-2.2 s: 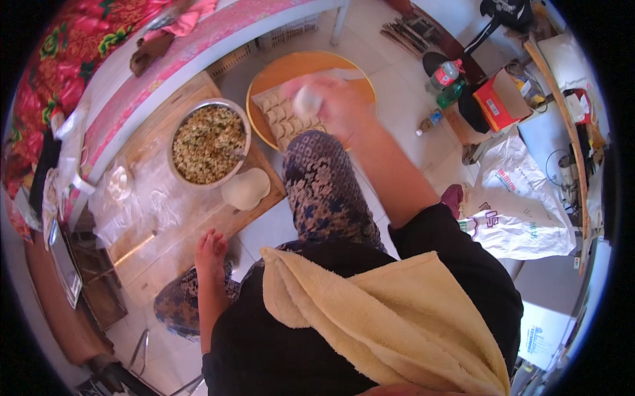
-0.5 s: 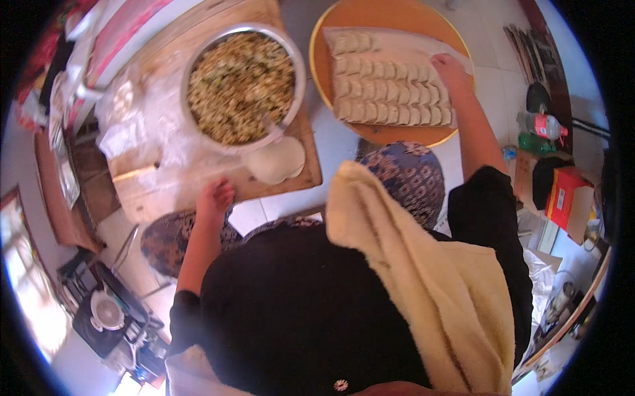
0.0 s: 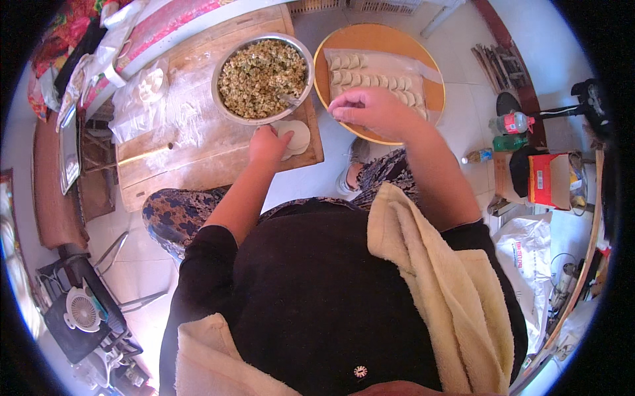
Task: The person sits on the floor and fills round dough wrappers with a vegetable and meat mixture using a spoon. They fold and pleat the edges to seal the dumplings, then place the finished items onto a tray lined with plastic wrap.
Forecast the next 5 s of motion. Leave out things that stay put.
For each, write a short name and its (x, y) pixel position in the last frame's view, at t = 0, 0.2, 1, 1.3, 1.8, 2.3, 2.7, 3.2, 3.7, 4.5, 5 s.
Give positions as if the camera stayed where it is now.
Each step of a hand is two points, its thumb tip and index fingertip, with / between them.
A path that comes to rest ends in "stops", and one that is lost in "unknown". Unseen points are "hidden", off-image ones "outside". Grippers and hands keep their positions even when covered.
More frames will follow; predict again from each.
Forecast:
dumpling wrapper with filling: (283, 140) (283, 139) (217, 140) (235, 129) (232, 120) (241, 102) (247, 103) (232, 113) (233, 108) (244, 104) (234, 112)
flat metal spoon: (291, 100) (291, 100) (280, 92) (282, 91) (275, 99) (276, 91) (251, 110) (275, 88) (271, 78) (253, 104) (275, 85)
left hand: (290, 134)/(275, 137) (289, 132)/(276, 133) (203, 131)/(219, 117) (224, 122)/(236, 111) (218, 117)/(229, 106) (227, 98)/(236, 89) (234, 97)/(245, 89) (218, 110)/(228, 97) (219, 104)/(231, 91) (231, 100)/(245, 88) (222, 108)/(235, 96)
right hand: (338, 112)/(336, 111) (342, 106)/(341, 108) (297, 92)/(298, 94) (293, 91)/(292, 88) (290, 95)/(282, 99) (292, 90)/(285, 88) (282, 119)/(270, 110) (292, 86)/(288, 88) (292, 79)/(285, 78) (289, 109)/(275, 101) (290, 83)/(286, 84)

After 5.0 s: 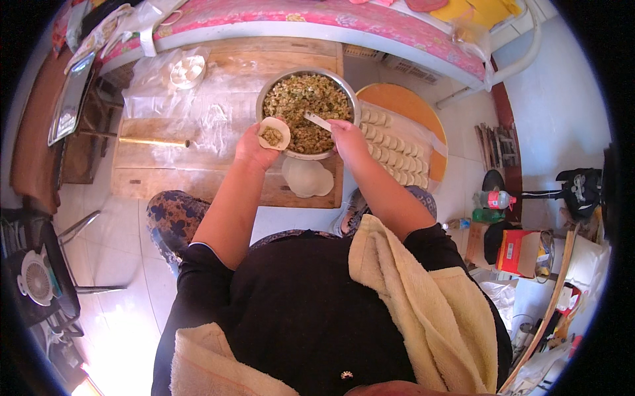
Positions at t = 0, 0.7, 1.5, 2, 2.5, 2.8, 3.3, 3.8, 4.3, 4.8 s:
dumpling wrapper with filling: (273, 135) (288, 131) (293, 130) (288, 125) (277, 141) (279, 173) (269, 197) (272, 203) (278, 208) (269, 222)
flat metal spoon: (319, 122) (312, 136) (316, 133) (313, 143) (333, 135) hidden hidden hidden hidden hidden
left hand: (259, 125)/(274, 117) (273, 120)/(291, 113) (271, 115)/(297, 108) (252, 114)/(289, 104) (235, 114)/(279, 112) (232, 137)/(287, 145) (281, 206)/(289, 180) (281, 210)/(286, 185) (286, 214)/(288, 192) (275, 217)/(281, 203)
right hand: (333, 125)/(326, 123) (335, 148)/(327, 136) (343, 150)/(337, 143) (335, 152)/(330, 156) (331, 146)/(335, 136) (298, 197)/(301, 188) (285, 198)/(291, 189) (286, 209)/(280, 196) (281, 207)/(278, 197) (266, 220)/(258, 210)

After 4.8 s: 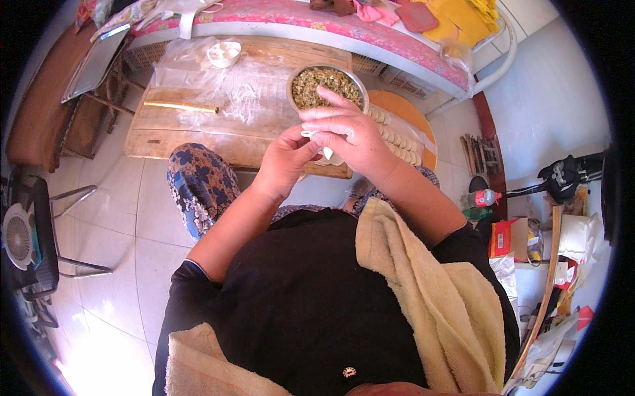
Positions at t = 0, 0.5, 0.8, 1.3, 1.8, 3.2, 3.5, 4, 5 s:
dumpling wrapper with filling: (317, 142) (319, 145) (318, 138) (319, 129) (318, 144) (322, 145) (324, 151) (327, 147) (330, 146)
left hand: (322, 140)/(326, 132) (324, 143)/(329, 136) (317, 138)/(319, 127) (311, 134)/(317, 126) (323, 152)/(308, 112) (324, 149)/(330, 129) (335, 155)/(339, 133) (331, 154)/(339, 130) (337, 152)/(343, 126)
right hand: (319, 134)/(315, 123) (314, 133)/(307, 126) (339, 116)/(326, 103) (318, 143)/(313, 125) (327, 142)/(327, 129) (343, 145)/(346, 137) (340, 151)/(342, 143) (350, 151)/(355, 142) (352, 151)/(358, 142)

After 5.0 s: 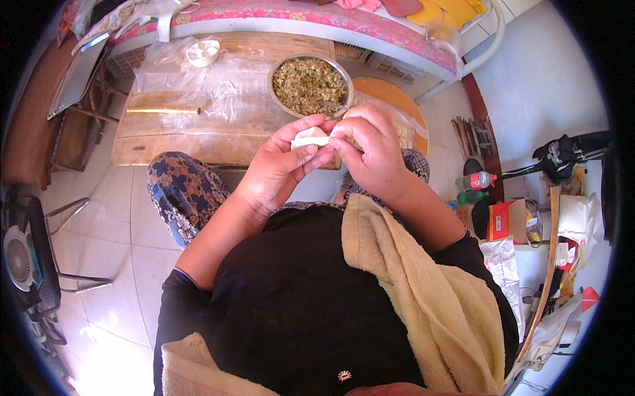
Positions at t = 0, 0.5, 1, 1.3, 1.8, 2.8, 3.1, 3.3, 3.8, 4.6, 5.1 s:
dumpling wrapper with filling: (311, 139) (312, 139) (313, 142) (313, 144) (310, 148) (352, 159) (416, 142) (447, 144) (407, 135) (412, 136) (412, 136)
left hand: (318, 144)/(323, 116) (321, 146)/(326, 120) (324, 151)/(330, 123) (327, 153)/(330, 117) (327, 156)/(331, 118) (323, 163)/(324, 156) (268, 151)/(271, 150) (257, 152)/(261, 153) (245, 157)/(247, 160) (253, 151)/(256, 157) (305, 143)/(289, 142)
right hand: (335, 142)/(340, 132) (334, 146)/(336, 136) (329, 152)/(331, 140) (325, 154)/(325, 143) (320, 155)/(322, 145) (339, 139)/(325, 140) (421, 128)/(410, 125) (448, 138)/(442, 134) (405, 136)/(403, 133) (411, 127)/(411, 126) (373, 102)/(366, 103)

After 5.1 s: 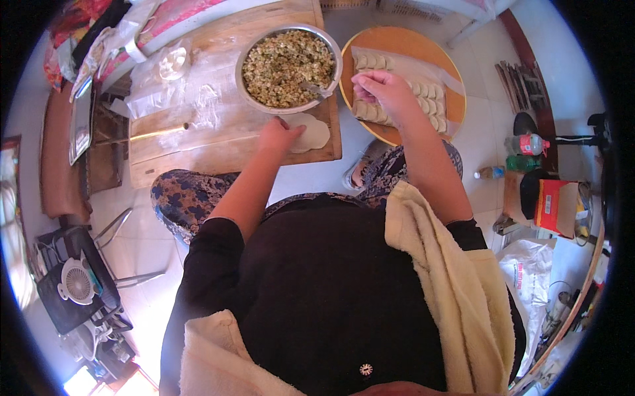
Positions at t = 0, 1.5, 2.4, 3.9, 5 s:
dumpling wrapper with filling: (298, 134) (240, 115) (277, 80) (251, 95) (249, 97)
flat metal spoon: (316, 90) (309, 82) (282, 77) (306, 81) (311, 82)
left hand: (301, 130)/(285, 132) (233, 109)/(243, 97) (263, 78)/(278, 65) (241, 90)/(251, 78) (230, 90)/(254, 77)
right hand: (359, 75)/(352, 77) (321, 85)/(318, 79) (312, 93)/(298, 80) (325, 83)/(318, 83) (333, 91)/(324, 81)

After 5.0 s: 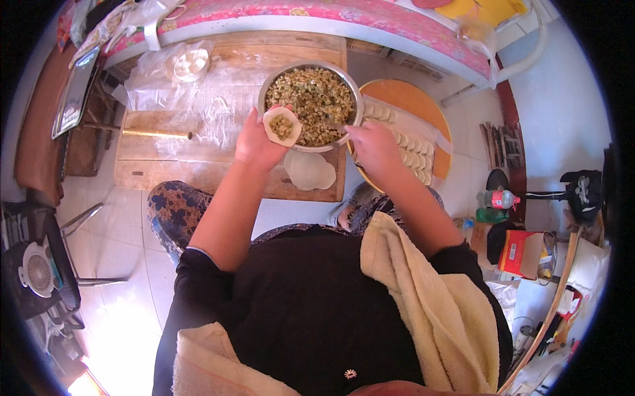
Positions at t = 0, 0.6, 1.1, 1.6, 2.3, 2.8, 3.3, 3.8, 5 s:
dumpling wrapper with filling: (282, 127) (274, 176) (250, 205) (242, 202) (254, 207) (255, 214) (259, 212) (244, 184) (263, 219)
left hand: (254, 112)/(283, 105) (230, 144)/(284, 143) (269, 215)/(260, 171) (260, 212)/(255, 171) (259, 208)/(263, 180) (260, 209)/(268, 194) (266, 211)/(274, 191) (242, 190)/(245, 177) (271, 224)/(266, 178)
right hand: (354, 139)/(347, 128) (294, 196)/(296, 196) (260, 202)/(264, 191) (256, 211)/(246, 199) (248, 202)/(247, 197) (250, 211)/(238, 205) (241, 212)/(236, 204) (264, 203)/(257, 178) (261, 212)/(253, 201)

